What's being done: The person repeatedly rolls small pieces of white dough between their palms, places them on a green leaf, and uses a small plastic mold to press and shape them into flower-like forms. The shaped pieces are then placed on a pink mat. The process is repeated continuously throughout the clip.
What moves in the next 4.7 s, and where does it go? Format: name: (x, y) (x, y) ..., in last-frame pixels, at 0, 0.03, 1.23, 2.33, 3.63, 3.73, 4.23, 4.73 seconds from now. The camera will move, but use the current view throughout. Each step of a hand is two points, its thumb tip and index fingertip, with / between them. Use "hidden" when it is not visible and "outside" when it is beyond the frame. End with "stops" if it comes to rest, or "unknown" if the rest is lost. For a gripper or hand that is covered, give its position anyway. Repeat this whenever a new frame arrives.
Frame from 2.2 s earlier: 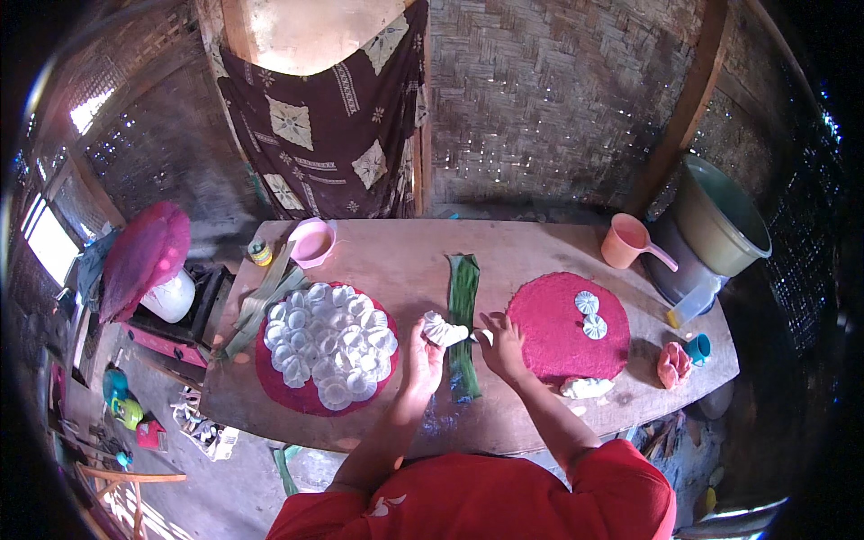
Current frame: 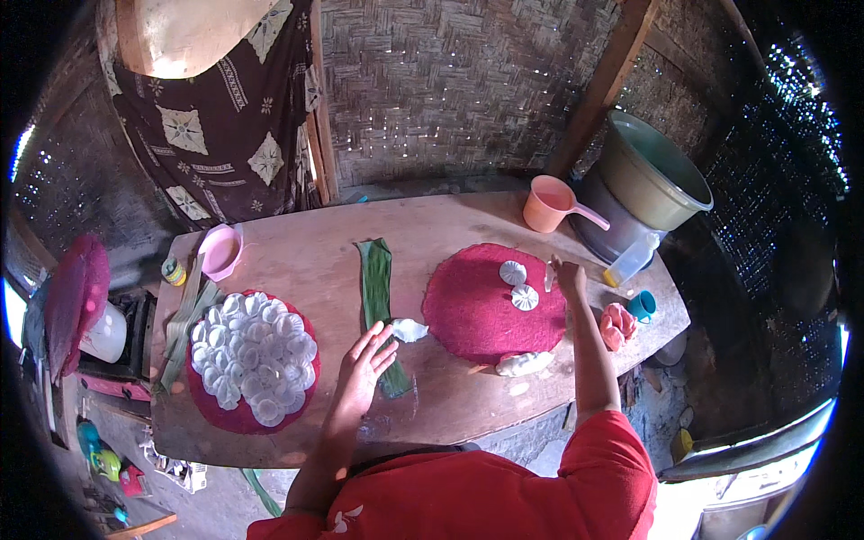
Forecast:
small clear plastic mold: (549, 277) (546, 276) hidden hidden (391, 310) (390, 298) (385, 249) (433, 278)
clear plastic sheet: (394, 409) (394, 409) hidden (374, 325) (364, 329) (362, 319) (385, 284) (377, 378)
small piece of white dough: (408, 329) (408, 329) (381, 376) (334, 348) (393, 320) (395, 313) (395, 273) (437, 295)
left hand: (372, 339)/(379, 324) (373, 340)/(379, 325) (350, 336)/(382, 307) (300, 325)/(322, 308) (421, 392)/(406, 371) (421, 392)/(406, 371) (415, 384)/(403, 364) (386, 340)/(379, 331)
right hand: (552, 260)/(557, 274) (555, 257)/(556, 272) (347, 372)/(323, 335) (393, 331)/(393, 324) (386, 333)/(395, 291) (384, 319)/(392, 281) (375, 268)/(387, 247) (422, 285)/(430, 282)

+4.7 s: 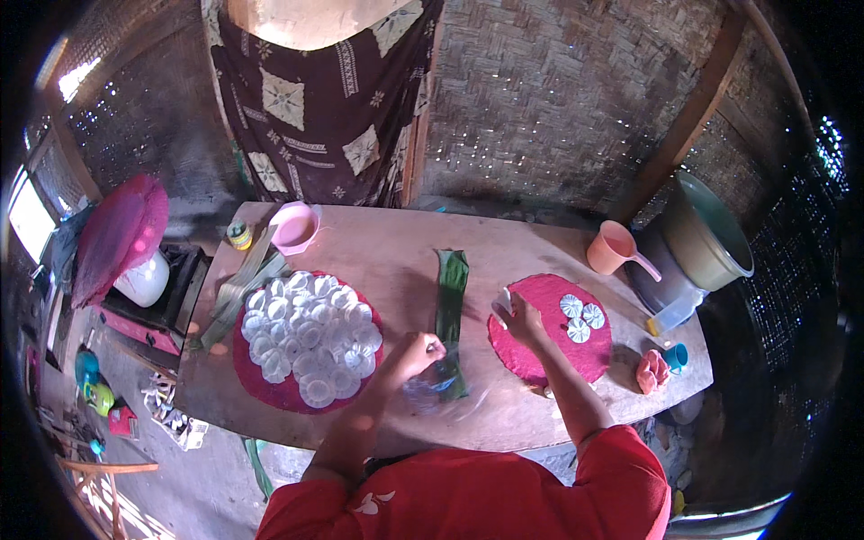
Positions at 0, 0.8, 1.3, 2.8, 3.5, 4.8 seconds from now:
small clear plastic mold: (502, 301) (475, 330) (458, 320) (519, 334) hidden hidden
clear plastic sheet: (432, 385) (426, 422) stops
small piece of white dough: (501, 317) (437, 325) (438, 319) (471, 321) stops
flower-shaped dough piece: (578, 331) (578, 331) (578, 331) (578, 331) (576, 331) (413, 379)
left hand: (448, 351)/(442, 341) (414, 314)/(433, 316) (447, 325)/(443, 315) (462, 357)/(464, 340) (437, 343)/(450, 346) (357, 360)/(387, 346)
right hand: (492, 305)/(497, 304) (468, 311)/(466, 306) (457, 322)/(457, 313) (528, 343)/(520, 334) (585, 351)/(574, 333) (447, 342)/(427, 325)

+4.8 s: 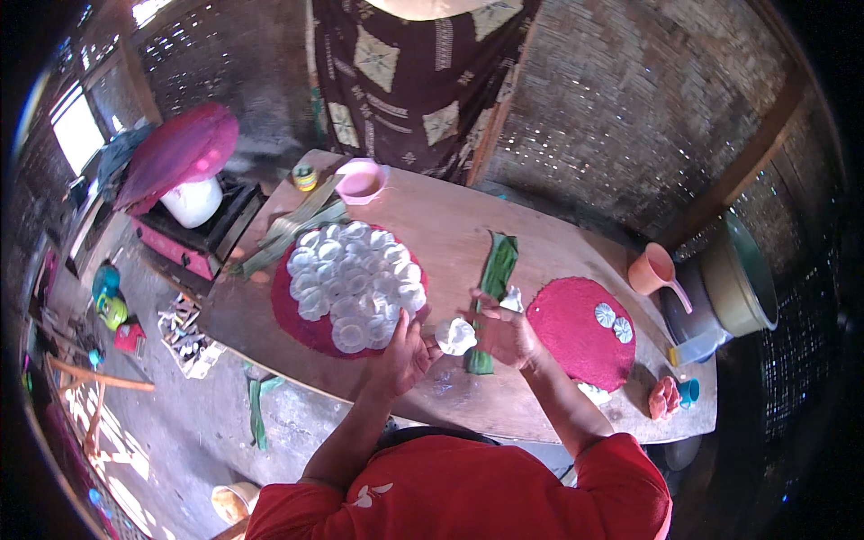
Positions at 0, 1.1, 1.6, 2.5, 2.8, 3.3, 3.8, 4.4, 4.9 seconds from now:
small clear plastic mold: hidden hidden hidden hidden hidden (605, 353) (540, 297) hidden hidden
small piece of white dough: (512, 300) (512, 300) (512, 300) hidden hidden hidden hidden (400, 325) hidden
long lump of white dough: (594, 393) hidden hidden (593, 397) (587, 395) (549, 394) (546, 401) stops
flower-shaped dough piece: (455, 336) (307, 332) hidden hidden hidden hidden hidden hidden hidden
left hand: (400, 312)/(429, 307) (245, 359)/(225, 344) (274, 325)/(274, 305) (579, 408)/(590, 386) (581, 405)/(589, 383) (549, 406)/(547, 385) (549, 387)/(544, 357) (378, 295)/(400, 304) (304, 300)/(330, 283)
right hand: (490, 312)/(473, 294) (327, 326)/(315, 290) (499, 268)/(500, 253) (648, 373)/(639, 382) (600, 379)/(602, 387) (624, 341)/(604, 343) (547, 299)/(543, 291) (392, 232)/(400, 201) (362, 215)/(372, 183)

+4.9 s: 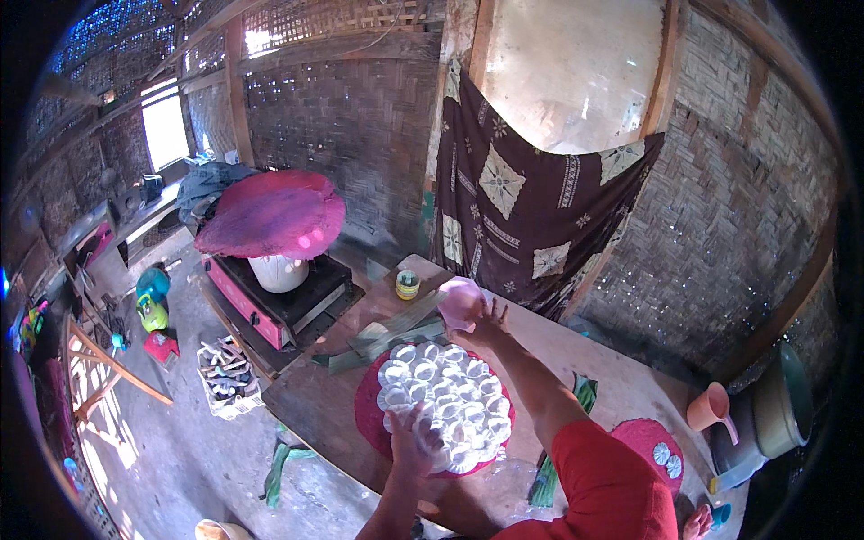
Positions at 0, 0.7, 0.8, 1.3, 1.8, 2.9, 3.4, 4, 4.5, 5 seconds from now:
clear plastic sheet: (507, 480) (507, 480) hidden hidden hidden hidden hidden (518, 461) (550, 435) (557, 426)
small piece of white dough: hidden hidden hidden (529, 410) hidden hidden (469, 426) (514, 459) (550, 450) (559, 439)
left hand: (391, 412)/(420, 401) (404, 369)/(426, 350) (422, 364)/(453, 350) (498, 377)/(524, 372) (539, 430)/(572, 394) (506, 448)/(532, 460) (473, 389)/(506, 391) (531, 429)/(545, 436) (534, 505)/(542, 486) (534, 508)/(538, 488)
right hand: (455, 335)/(469, 303) (452, 388)/(449, 353) (464, 430)/(457, 396) (493, 467)/(504, 415) (534, 492)/(577, 397) (506, 486)/(507, 436) (535, 470)/(539, 454) (537, 461)/(552, 437) (546, 456)/(567, 432) (550, 445)/(579, 416)

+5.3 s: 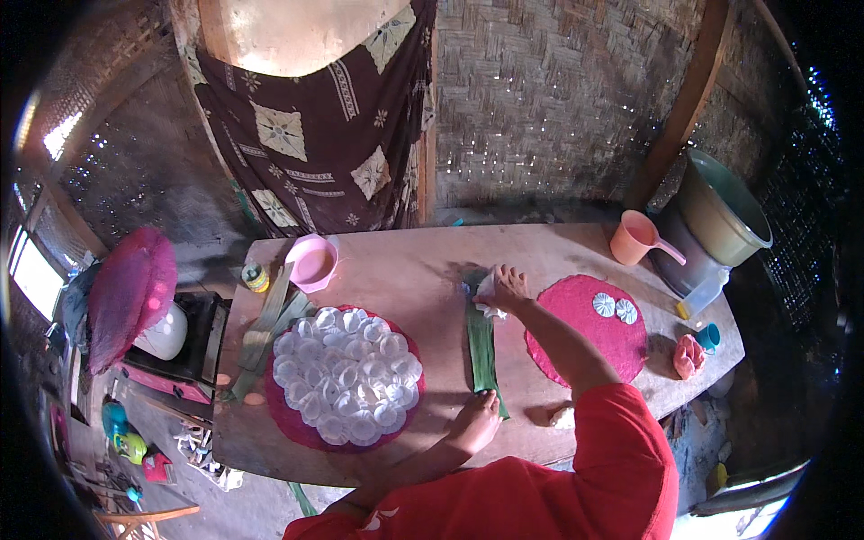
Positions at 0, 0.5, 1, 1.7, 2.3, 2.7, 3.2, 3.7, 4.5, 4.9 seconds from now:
small clear plastic mold: (487, 283) (493, 315) (527, 315) hidden hidden (547, 366) (568, 345) hidden hidden hidden
clear plastic sheet: (479, 290) (496, 336) (485, 380) stops
small piece of white dough: (490, 304) (494, 322) (500, 333) (468, 345) (494, 348) (513, 350) stops
flower-shaped dough piece: (625, 310) (625, 310) (625, 310) (625, 310) (625, 310) (625, 310) (625, 310) (625, 310) (622, 311) (638, 296)
left hand: (500, 418)/(493, 399) (461, 345)/(437, 330) (481, 329)/(490, 324) (438, 346)/(463, 341) (513, 372)/(511, 364) (535, 366)/(541, 351) (558, 353)/(549, 334) (540, 355)/(540, 346) (537, 356)/(539, 348) (545, 350)/(543, 345)
right hand: (476, 304)/(496, 268) (483, 327)/(487, 312) (524, 313)/(523, 315) (495, 351)/(486, 349) (530, 375)/(519, 354) (556, 360)/(552, 345) (590, 364)/(577, 348) (633, 320)/(624, 310) (636, 325)/(619, 314) (632, 307)/(629, 297)

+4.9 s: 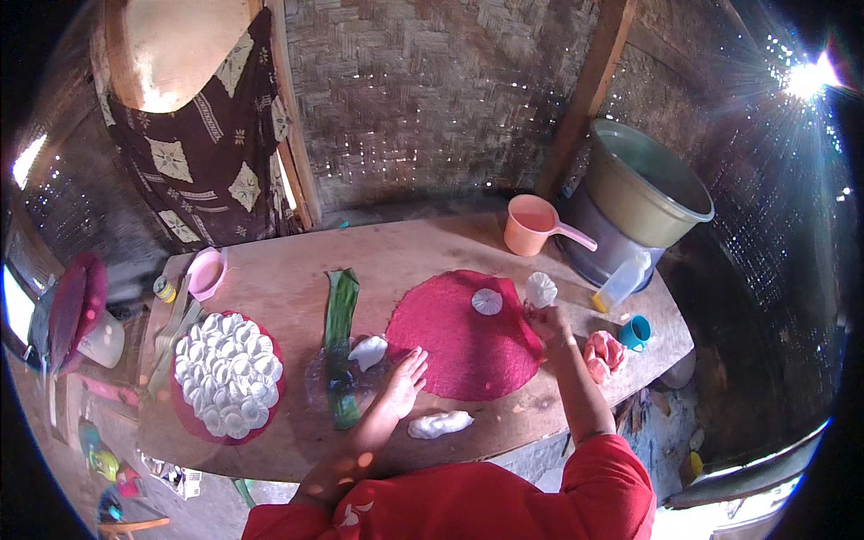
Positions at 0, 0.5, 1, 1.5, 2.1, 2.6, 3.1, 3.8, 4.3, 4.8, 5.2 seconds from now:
small clear plastic mold: hidden hidden hidden (276, 381) hidden hidden (391, 342) (370, 353) (356, 360) (359, 333) (354, 282)
clear plastic sheet: (335, 378) (335, 378) hidden hidden hidden hidden (359, 379) (336, 366) (362, 369) (361, 327) (344, 287)
small piece of white dough: (367, 352) (367, 352) (367, 352) (367, 352) (367, 352) (367, 352) (360, 357) (349, 365) (361, 364) (365, 345) (367, 301)
flower-shaped dough piece: (540, 289) (419, 355) (351, 384) (261, 397) (203, 422) stops
left hand: (412, 353)/(419, 346) (366, 334)/(408, 336) (302, 371)/(337, 355) (258, 423)/(232, 392) (285, 436)/(265, 421) (300, 418)/(287, 402) (336, 359)/(329, 355) (282, 351)/(292, 351) (377, 433)/(367, 407) (383, 437)/(367, 413) (373, 423)/(364, 405)
right hand: (537, 302)/(535, 291) (459, 361)/(431, 344) (380, 376)/(371, 339) (280, 389)/(266, 341) (206, 416)/(184, 392) (326, 307)/(325, 289) (386, 348)/(396, 328) (341, 357)/(336, 340) (347, 377)/(363, 341) (350, 348)/(367, 310) (345, 300)/(364, 270)

